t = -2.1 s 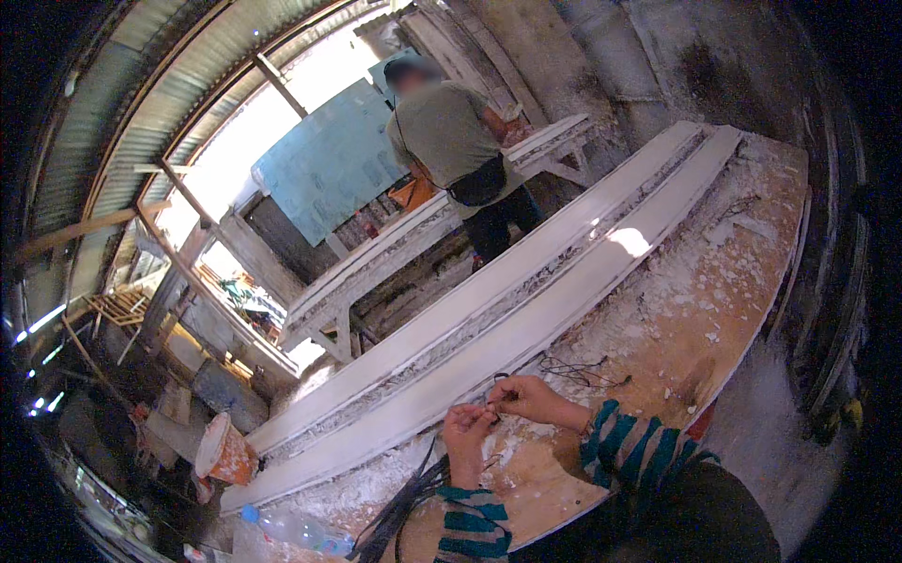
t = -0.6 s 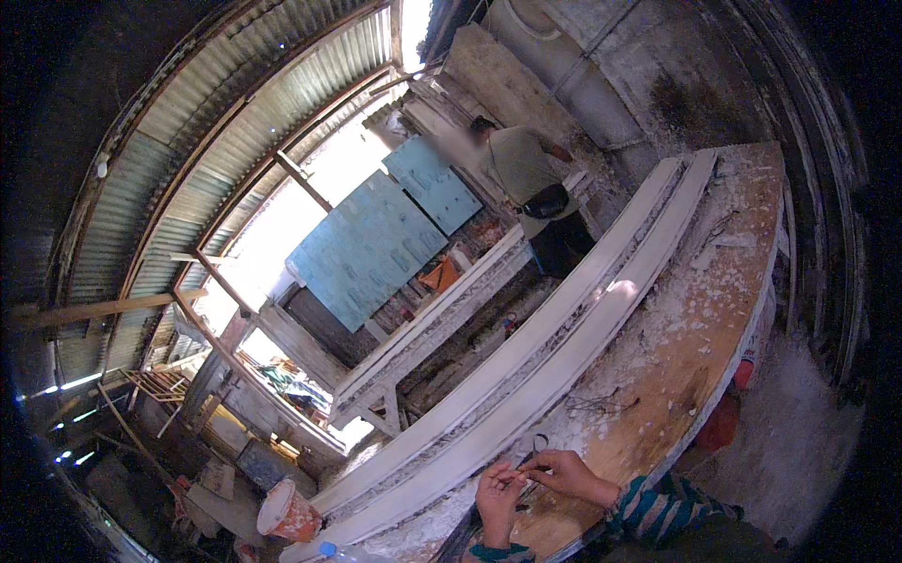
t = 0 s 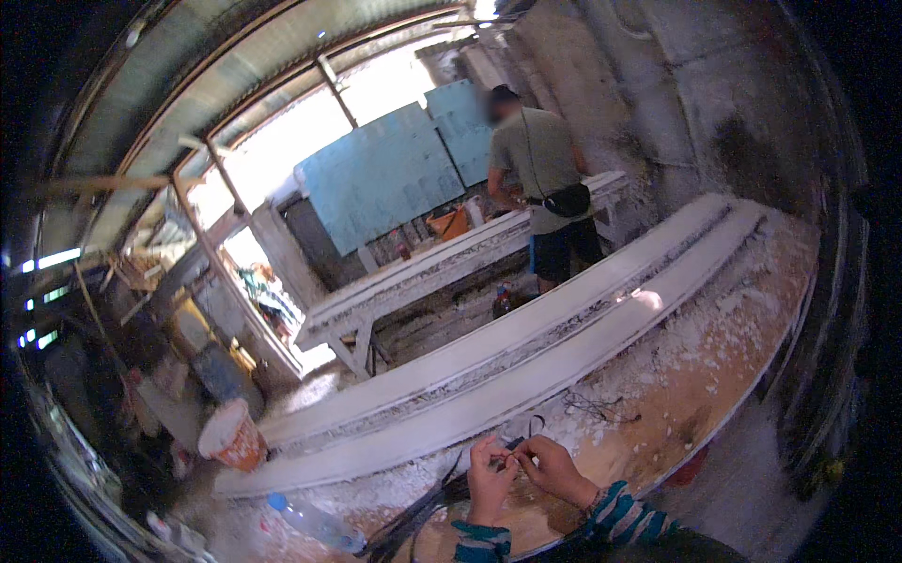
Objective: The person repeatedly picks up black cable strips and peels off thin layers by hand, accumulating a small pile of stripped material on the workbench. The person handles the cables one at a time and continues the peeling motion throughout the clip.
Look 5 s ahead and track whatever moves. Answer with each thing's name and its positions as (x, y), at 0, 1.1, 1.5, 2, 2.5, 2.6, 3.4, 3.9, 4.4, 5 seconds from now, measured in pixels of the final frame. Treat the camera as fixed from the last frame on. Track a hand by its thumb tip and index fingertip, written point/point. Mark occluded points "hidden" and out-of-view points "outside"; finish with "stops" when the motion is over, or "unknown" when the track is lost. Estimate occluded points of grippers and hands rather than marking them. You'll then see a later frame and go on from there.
thin black plastic strip: (510, 452) (523, 438) (519, 433) (520, 430) (520, 430) (520, 430) (521, 426) (532, 423) (512, 420) (551, 435)
left hand: (514, 459)/(494, 440) (523, 434)/(521, 434) (515, 428)/(516, 430) (522, 433)/(521, 424) (522, 433)/(523, 429) (521, 433)/(523, 429) (509, 428)/(502, 418) (528, 435)/(517, 419) (495, 433)/(493, 432) (552, 448)/(544, 453)
right hand: (522, 459)/(520, 455) (527, 430)/(525, 435) (526, 427)/(524, 429) (530, 427)/(526, 427) (527, 430)/(529, 427) (526, 430)/(528, 426) (526, 429)/(524, 419) (535, 411)/(529, 409) (542, 409)/(529, 405) (540, 421)/(539, 406)

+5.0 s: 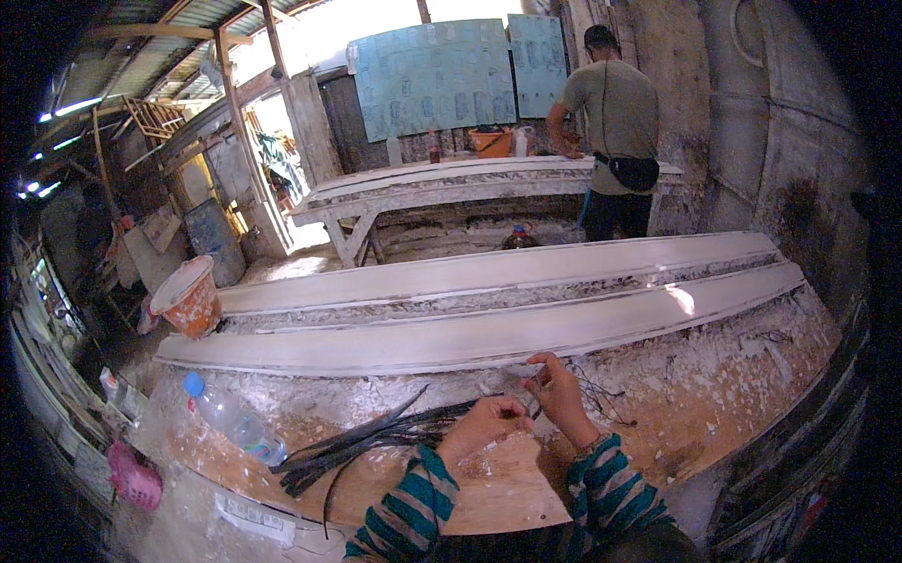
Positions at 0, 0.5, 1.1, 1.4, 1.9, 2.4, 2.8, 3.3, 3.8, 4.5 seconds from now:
thin black plastic strip: (537, 405) (492, 374) (517, 393) (500, 371) (495, 392) (532, 391) (497, 373) (490, 393) (532, 404) (480, 397)
left hand: (535, 422)/(523, 423) (463, 371)/(456, 376) (501, 407)/(500, 392) (472, 379)/(466, 367) (478, 382)/(478, 381) (517, 419)/(510, 420) (468, 373)/(465, 376) (473, 379)/(473, 380) (521, 427)/(515, 426) (469, 375)/(463, 378)
right hand: (530, 382)/(535, 365) (522, 385)/(527, 382) (527, 378)/(531, 379) (528, 380)/(530, 380) (514, 414)/(513, 407) (542, 368)/(545, 368) (526, 378)/(529, 381) (509, 412)/(507, 409) (538, 378)/(548, 375) (503, 428)/(496, 427)

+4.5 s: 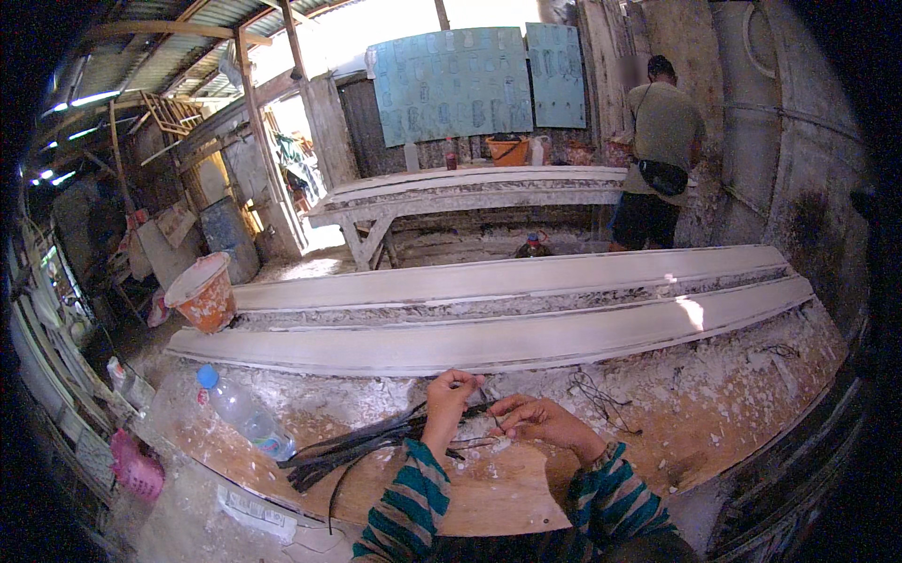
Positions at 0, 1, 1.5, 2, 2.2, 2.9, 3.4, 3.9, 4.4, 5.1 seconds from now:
thin black plastic strip: (489, 401) (513, 381) (485, 395) (540, 398) (529, 386) (486, 405) (526, 394) (530, 385) (481, 409) (542, 401)
left hand: (479, 380)/(474, 382) (492, 391)/(482, 396) (469, 380)/(470, 378) (522, 430)/(517, 426) (515, 409)/(507, 409) (471, 384)/(471, 383) (513, 405)/(511, 403) (508, 396)/(505, 397) (476, 379)/(472, 380) (532, 420)/(530, 419)
right hand: (511, 432)/(504, 430) (539, 378)/(538, 376) (504, 429)/(502, 423) (548, 378)/(551, 374) (549, 377)/(551, 369) (495, 438)/(494, 435) (541, 385)/(546, 381) (552, 374)/(551, 373) (494, 442)/(490, 438) (543, 383)/(554, 385)

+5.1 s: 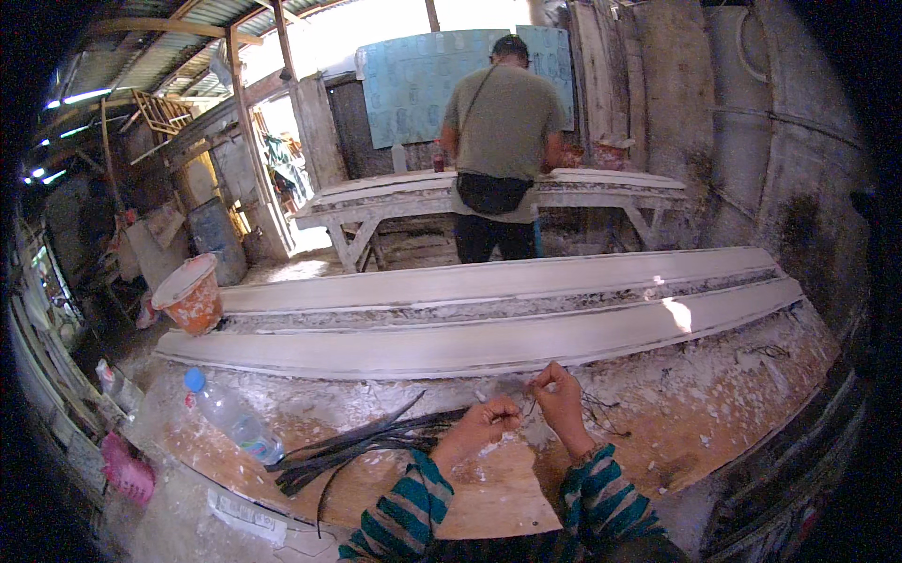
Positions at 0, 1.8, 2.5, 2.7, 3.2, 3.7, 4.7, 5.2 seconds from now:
thin black plastic strip: (530, 404) (535, 406) (490, 385) (475, 390) (462, 399) (504, 381) (589, 414) (519, 441)
left hand: (520, 423)/(518, 421) (532, 435)/(528, 436) (463, 380)/(463, 382) (450, 377)/(451, 379) (441, 370)/(439, 376) (457, 396)/(457, 379) (499, 426)/(497, 421) (504, 430)/(506, 424)
right hand: (530, 385)/(541, 388) (540, 378)/(540, 376) (522, 391)/(529, 390) (510, 402)/(518, 402) (489, 424)/(494, 424) (523, 397)/(525, 394) (599, 439)/(605, 427) (524, 469)/(520, 459)

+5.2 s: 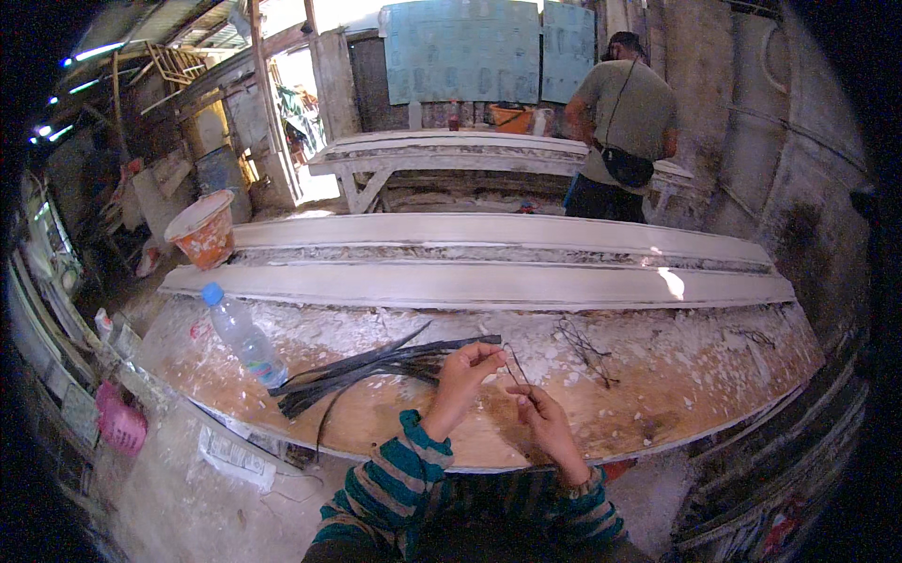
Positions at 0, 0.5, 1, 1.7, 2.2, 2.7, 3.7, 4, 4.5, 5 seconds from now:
thin black plastic strip: (517, 372) (609, 364) (588, 354) hidden hidden hidden hidden hidden hidden hidden
wide black plastic strip: (417, 350) (417, 350) (400, 353) (454, 302) (506, 328) stops
left hand: (505, 357)/(506, 353) (415, 367)/(415, 351) (377, 362)/(370, 354) (453, 305)/(460, 307) (497, 313)/(506, 311) (497, 314)/(505, 309) (501, 328)/(506, 327) (498, 326)/(507, 322) (504, 325)/(505, 323) (509, 332)/(510, 330)
right hand: (520, 401)/(516, 393) (621, 374)/(623, 376) (597, 374)/(603, 357) (488, 357)/(482, 350) (508, 340)/(510, 340) (510, 336)/(502, 336) (510, 342)/(516, 344) (510, 341)/(515, 345) (510, 339)/(513, 337) (518, 334)/(519, 334)

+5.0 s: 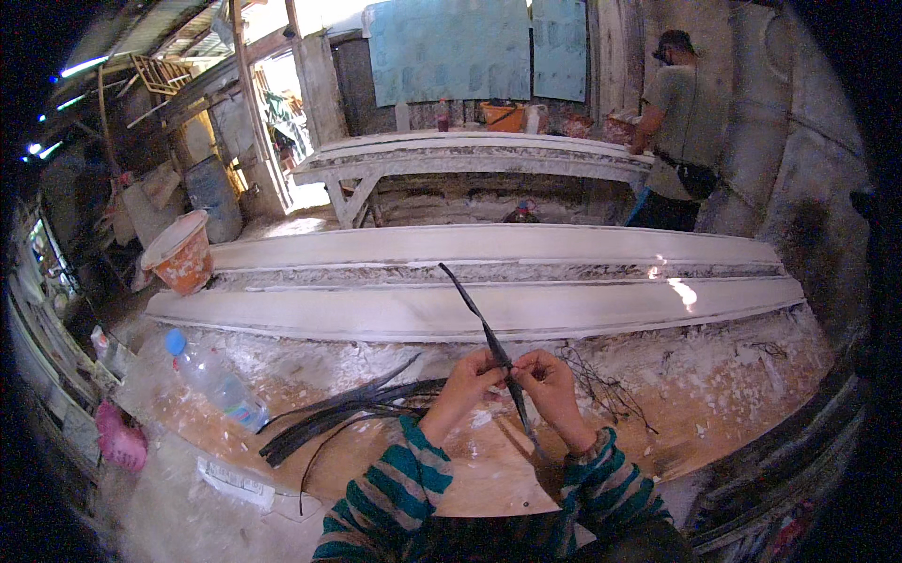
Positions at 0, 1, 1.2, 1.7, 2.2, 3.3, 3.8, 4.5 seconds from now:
left hand: (506, 367)/(507, 365) (502, 360)/(498, 367) (501, 360)/(497, 368) (505, 364)/(505, 357) (504, 366)/(502, 352) stops
right hand: (516, 370)/(517, 368) (522, 362)/(523, 363) (522, 362)/(524, 362) (512, 373)/(513, 368) (515, 370)/(517, 367) (513, 375)/(517, 358) (511, 375)/(516, 352) (508, 390)/(511, 363)

